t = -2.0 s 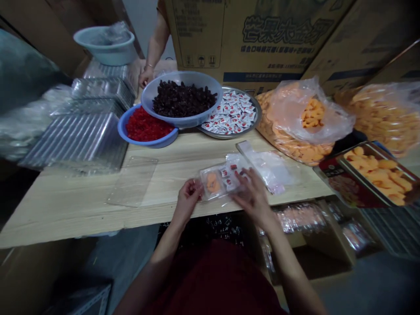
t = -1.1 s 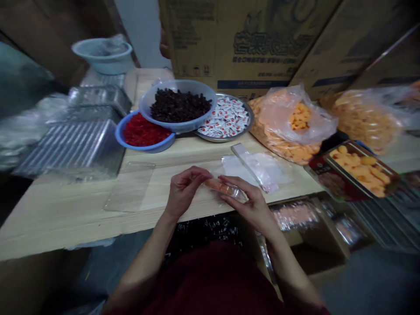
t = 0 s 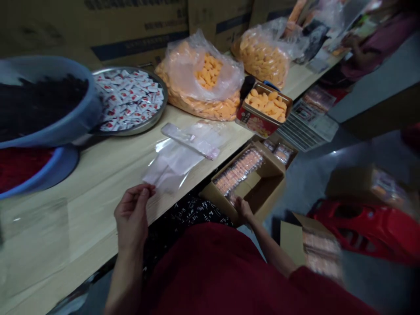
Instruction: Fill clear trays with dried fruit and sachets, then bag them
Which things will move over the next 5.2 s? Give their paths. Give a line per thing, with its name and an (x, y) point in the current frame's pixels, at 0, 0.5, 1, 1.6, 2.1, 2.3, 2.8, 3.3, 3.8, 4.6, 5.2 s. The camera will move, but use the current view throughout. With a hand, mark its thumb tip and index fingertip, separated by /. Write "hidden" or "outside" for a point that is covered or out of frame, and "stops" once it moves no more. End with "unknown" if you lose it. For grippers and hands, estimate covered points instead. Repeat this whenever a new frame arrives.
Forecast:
clear compartment tray: hidden hidden hidden hidden hidden hidden hidden hidden hidden outside (112, 218)
clear plastic bag: (165, 171) (159, 181) stops
left hand: (148, 192)/(147, 189) (141, 211)/(142, 205) outside (27, 262)/(29, 264) outside outside outside outside outside outside (89, 251)/(104, 250)

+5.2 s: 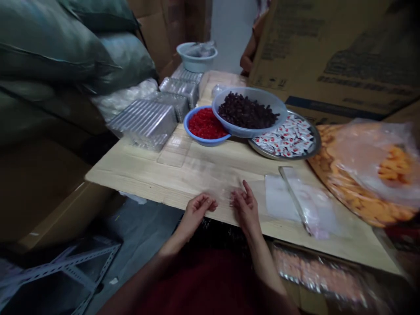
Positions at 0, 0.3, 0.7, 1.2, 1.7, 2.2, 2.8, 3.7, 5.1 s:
red dried fruit piece: hidden hidden hidden hidden (202, 111) hidden hidden (243, 181) (243, 181)
dark dried fruit piece: hidden hidden hidden hidden hidden (243, 110) (244, 184) stops
left hand: (212, 202)/(213, 209) (216, 196)/(218, 187) (212, 165)/(214, 157) (214, 130)/(207, 129) (206, 113)/(206, 111) (241, 113)/(241, 110) (245, 185)/(245, 186) (208, 130)/(206, 127) (210, 124)/(206, 125)
right hand: (236, 192)/(241, 182) (246, 200)/(249, 190) (255, 204)/(255, 194) (257, 204)/(253, 197) (254, 208)/(250, 201) (258, 208)/(252, 202) (267, 195)/(261, 189) (279, 143)/(275, 140) (259, 208)/(256, 203)

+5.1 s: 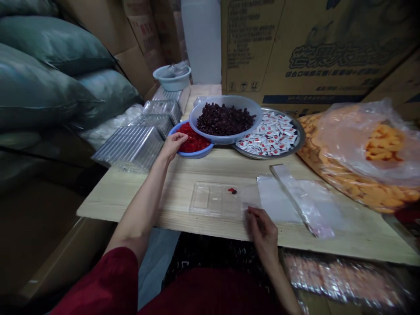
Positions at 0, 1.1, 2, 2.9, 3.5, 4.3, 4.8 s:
red dried fruit piece: (187, 136) hidden (225, 197) stops
dark dried fruit piece: hidden (204, 114) (227, 200) stops
left hand: (189, 138)/(187, 140) (204, 115)/(206, 112) (199, 145)/(200, 142) (197, 140)/(198, 138) (196, 147)/(196, 145) (234, 221)/(235, 219) (209, 196)/(213, 195)
right hand: (252, 216)/(247, 211) (245, 225)/(238, 217) (231, 213)/(228, 201) (229, 217)/(226, 208) (232, 226)/(228, 220) (237, 224)/(233, 211) (258, 195)/(253, 187)

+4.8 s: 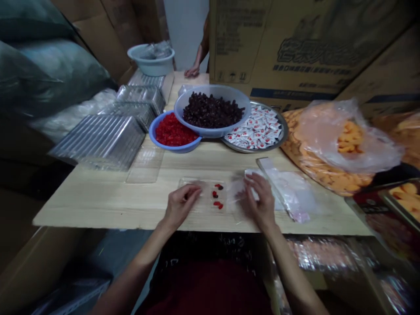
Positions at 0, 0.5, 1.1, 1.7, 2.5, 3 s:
small white and red sachet: hidden hidden (261, 135) (259, 135) (204, 182) (204, 187)
small white and red sachet: hidden hidden hidden (260, 134) (220, 184) (210, 194)
left hand: (200, 191)/(203, 190) (195, 185)/(198, 184) (224, 164)/(225, 163) (219, 165)/(219, 165) (202, 181)/(200, 180) (208, 195)/(205, 189)
right hand: (248, 188)/(243, 180) (248, 136)/(243, 129) (263, 135)/(259, 133) (253, 135)/(254, 137) (220, 181)/(218, 174) (209, 195)/(208, 179)

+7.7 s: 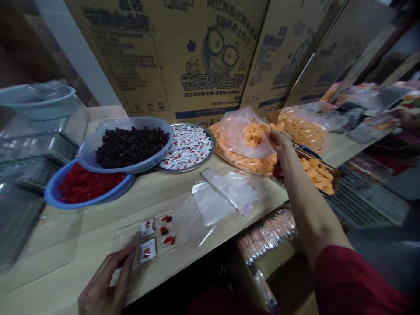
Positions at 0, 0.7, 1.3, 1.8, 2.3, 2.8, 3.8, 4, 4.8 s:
clear flat tray lid: (49, 241) (49, 241) (49, 241) (49, 241) (49, 241) (49, 241) (35, 263) (52, 274) (73, 273)
orange mango-shaped piece: (228, 157) (128, 254) (113, 245) (121, 245) (111, 252) (97, 261) stops
orange mango-shaped piece: (232, 153) (141, 239) (136, 242) (131, 243) (111, 256) (114, 267) (103, 270) stops
left hand: (133, 264)/(134, 254) (125, 254)/(126, 246) (109, 255)/(114, 242) (120, 234)/(118, 237) (114, 256)/(114, 249) (116, 257)/(128, 243) (34, 297)/(37, 304) outside (105, 283)/(114, 284)

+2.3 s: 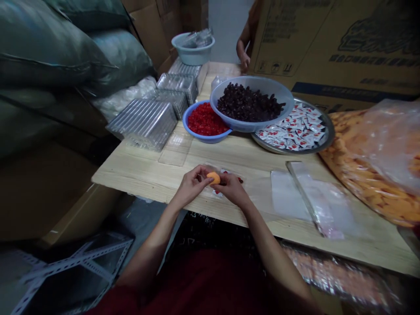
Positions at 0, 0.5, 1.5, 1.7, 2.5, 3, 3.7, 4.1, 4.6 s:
clear flat tray lid: (176, 148) (176, 148) (178, 153) (190, 165) (203, 172) (202, 179) (202, 181) (196, 178) (224, 183)
orange mango-shaped piece: (213, 178) (207, 185) (203, 182) stops
left hand: (213, 179)/(212, 174) (207, 180)/(215, 176) (177, 171)/(175, 175) (189, 192)/(189, 197) (220, 192)/(218, 196) (218, 195)/(217, 198) (215, 198)/(215, 200) (194, 178)/(193, 180) (191, 150)/(190, 149)
right hand: (211, 186)/(210, 184) (223, 178)/(220, 173) (228, 190)/(225, 183) (217, 191)/(218, 177) (225, 185)/(208, 170) (223, 190)/(209, 176) (216, 194)/(207, 179) (201, 180)/(198, 176) (246, 180)/(245, 169)

